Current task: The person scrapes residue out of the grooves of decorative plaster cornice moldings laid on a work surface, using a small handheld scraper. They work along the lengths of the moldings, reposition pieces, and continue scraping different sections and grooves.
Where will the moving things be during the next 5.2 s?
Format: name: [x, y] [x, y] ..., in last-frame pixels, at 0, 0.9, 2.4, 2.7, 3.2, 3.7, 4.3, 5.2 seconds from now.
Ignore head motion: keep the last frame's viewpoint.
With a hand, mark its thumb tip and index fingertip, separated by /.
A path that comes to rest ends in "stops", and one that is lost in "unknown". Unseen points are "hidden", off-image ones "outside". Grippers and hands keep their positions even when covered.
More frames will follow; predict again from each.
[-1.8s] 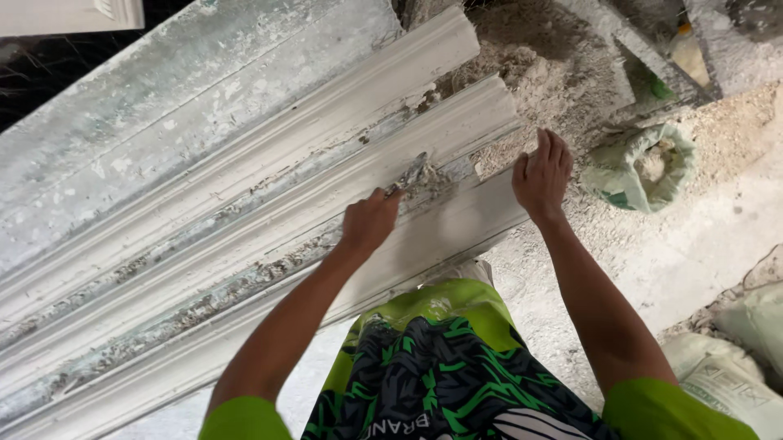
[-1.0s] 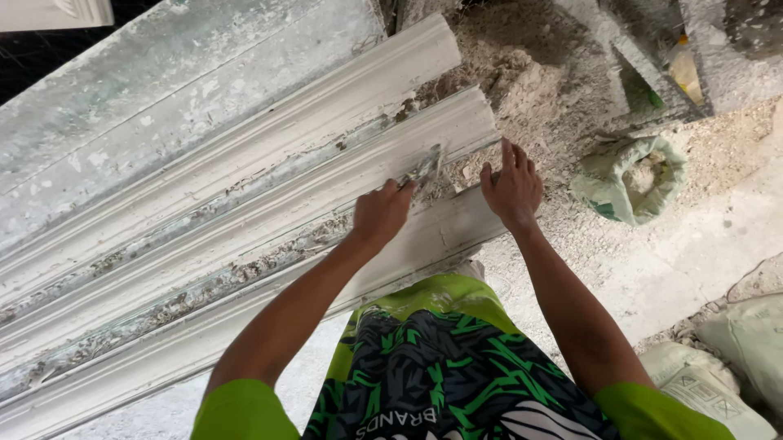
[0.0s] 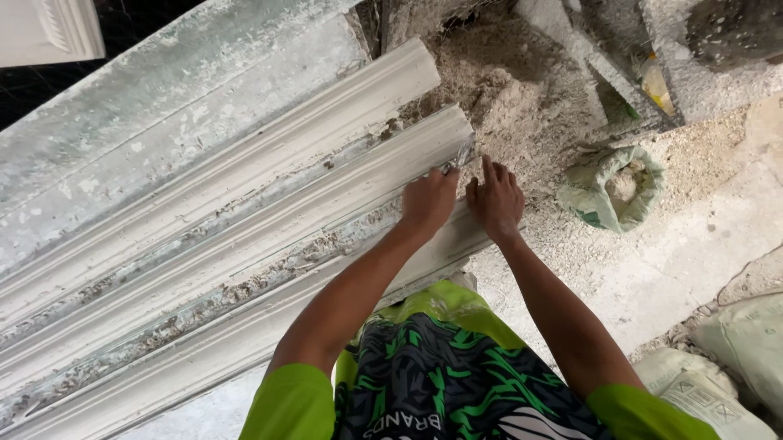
small metal scraper with patterned handle: [454, 163] [337, 275] outside outside outside outside outside outside
left hand: [436, 187]/[439, 180] [343, 299]/[330, 285] outside outside outside outside outside outside
right hand: [474, 180]/[489, 154] [483, 177]/[490, 174] [277, 375]/[288, 365] [211, 414]/[222, 405] outside outside outside outside

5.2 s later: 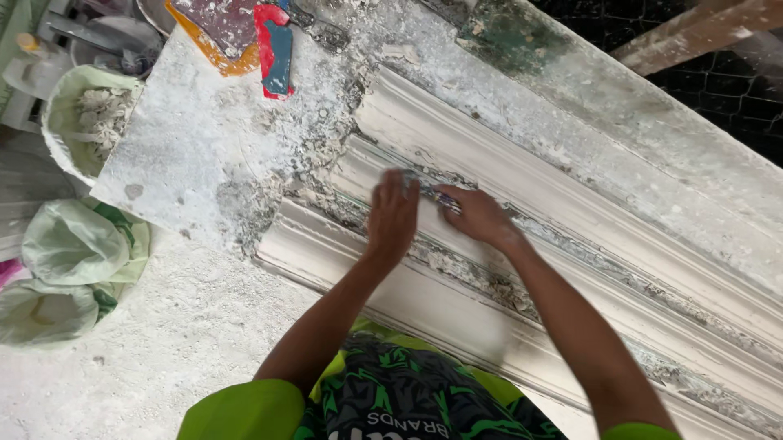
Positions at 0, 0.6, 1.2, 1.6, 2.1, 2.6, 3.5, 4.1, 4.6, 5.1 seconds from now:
small metal scraper with patterned handle: [431, 193] [421, 186] [422, 186] [376, 155] [325, 198] [223, 229] [332, 169] [393, 175] [407, 186] [456, 208]
left hand: [411, 202]/[415, 180] [402, 192]/[397, 182] [390, 185]/[389, 176] [347, 162]/[350, 145] [331, 207]/[340, 210] [238, 259]/[212, 222] [319, 182]/[317, 164] [357, 160]/[383, 161] [381, 168]/[403, 173] [437, 194]/[449, 197]
right hand: [443, 213]/[437, 190] [426, 199]/[415, 175] [427, 196]/[411, 173] [395, 175]/[383, 149] [347, 254]/[342, 204] [387, 306]/[386, 284] [495, 301]/[504, 294] [497, 314]/[511, 303] [492, 314]/[509, 303] [489, 311]/[504, 299]

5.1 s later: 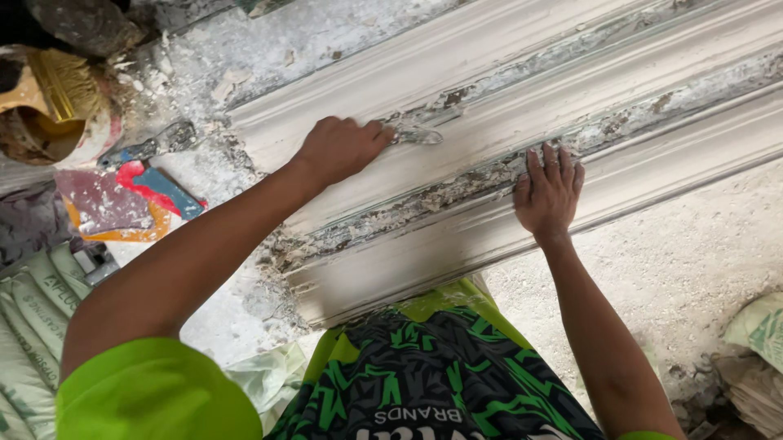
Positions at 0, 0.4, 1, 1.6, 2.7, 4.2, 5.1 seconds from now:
small metal scraper with patterned handle: [403, 134] [462, 105] [547, 69] [644, 32] outside outside outside
left hand: [375, 143]/[388, 132] [433, 110]/[440, 100] [515, 75]/[526, 66] [614, 36]/[627, 25] outside outside outside
right hand: [525, 176]/[531, 150] [521, 178]/[527, 151] [554, 169]/[564, 139] [737, 81]/[751, 58] outside outside outside

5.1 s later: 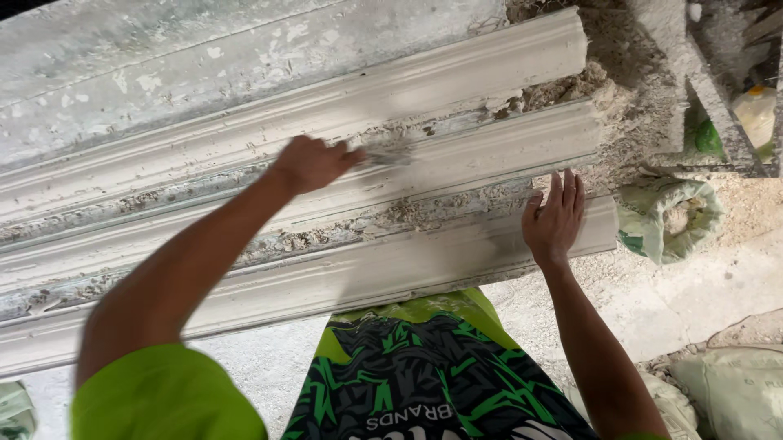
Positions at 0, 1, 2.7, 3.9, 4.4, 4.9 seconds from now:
small metal scraper with patterned handle: [374, 158] [453, 141] outside [418, 67] [303, 248] [192, 405]
left hand: [346, 169]/[336, 155] [412, 144]/[434, 128] outside [400, 108]/[396, 86] [313, 278]/[304, 262] [208, 416]/[202, 409]
right hand: [540, 194]/[557, 173] [531, 197]/[545, 172] [524, 202]/[540, 181] [529, 198]/[543, 175] [479, 180]/[475, 164] [219, 320]/[225, 313]

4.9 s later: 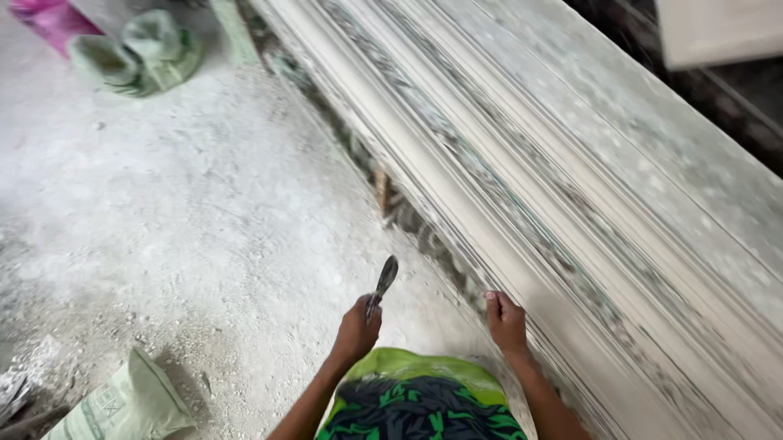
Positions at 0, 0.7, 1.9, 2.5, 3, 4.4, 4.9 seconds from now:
small metal scraper with patterned handle: [380, 288] [309, 192] [327, 3] [319, 3] [320, 5] outside outside
left hand: [379, 309]/[374, 298] [316, 207]/[307, 200] [340, 10]/[325, 12] [335, 22]/[323, 22] [327, 7]/[312, 4] outside outside
right hand: [491, 293]/[487, 292] [378, 181]/[375, 180] [374, 67]/[395, 45] [371, 74]/[397, 48] [370, 74]/[396, 48] [373, 79]/[400, 52] [371, 72]/[400, 45]

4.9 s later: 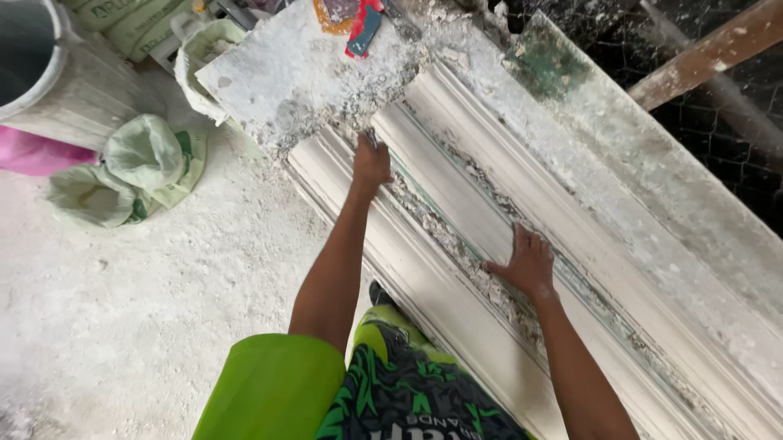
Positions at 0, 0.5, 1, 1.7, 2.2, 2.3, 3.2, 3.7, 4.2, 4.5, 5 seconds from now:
small metal scraper with patterned handle: [371, 137] [384, 188] [385, 161] [398, 181] [404, 187] [421, 205] [453, 241] [456, 243] [471, 262] [533, 326] [573, 363]
left hand: [386, 144]/[376, 141] [369, 205]/[370, 188] [352, 168]/[375, 167] [360, 178]/[385, 181] [381, 193]/[399, 198] [389, 200]/[406, 204] [417, 232]/[432, 235] [423, 240]/[435, 245] [441, 265]/[457, 268] [506, 321]/[505, 318] [547, 361]/[543, 357]
right hand: [484, 267]/[519, 222] [495, 275]/[527, 250] [504, 349]/[539, 365] [509, 363]/[529, 378] [500, 362]/[525, 371] [501, 362]/[524, 371] [496, 364]/[512, 367] [496, 364]/[513, 365] [495, 360]/[510, 361] [495, 356]/[510, 358] [472, 335]/[505, 348]

